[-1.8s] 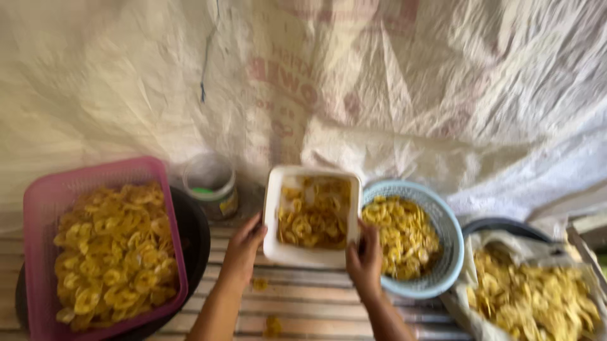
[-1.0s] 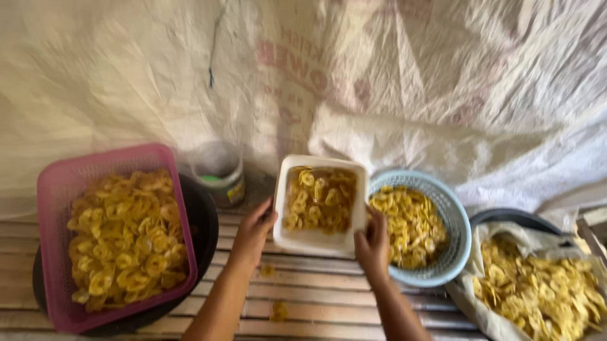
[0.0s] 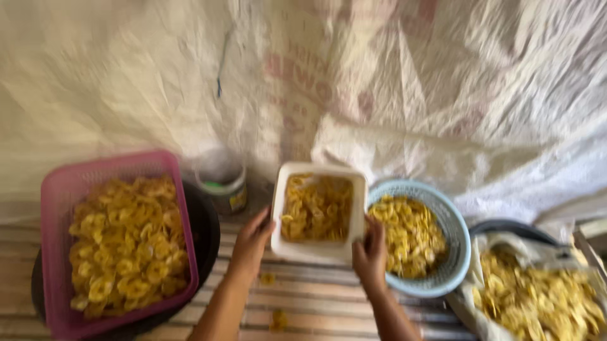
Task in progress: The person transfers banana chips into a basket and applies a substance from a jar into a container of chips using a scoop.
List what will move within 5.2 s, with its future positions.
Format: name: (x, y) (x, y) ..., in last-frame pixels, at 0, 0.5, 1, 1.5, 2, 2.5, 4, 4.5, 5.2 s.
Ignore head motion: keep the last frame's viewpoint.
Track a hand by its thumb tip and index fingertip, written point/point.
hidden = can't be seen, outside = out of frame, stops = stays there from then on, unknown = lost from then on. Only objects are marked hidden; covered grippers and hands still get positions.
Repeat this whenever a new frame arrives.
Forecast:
white square plastic container of banana chips: (319, 212) (322, 213) (323, 214) (322, 215) (320, 220) (319, 221) (318, 228) (318, 230) (319, 215)
left hand: (274, 223)/(272, 211) (275, 223)/(275, 210) (275, 223)/(274, 210) (275, 226)/(275, 212) (273, 227)/(271, 213) (274, 227)/(272, 213) (276, 236)/(276, 222) (275, 235)/(272, 222) (275, 230)/(274, 218)

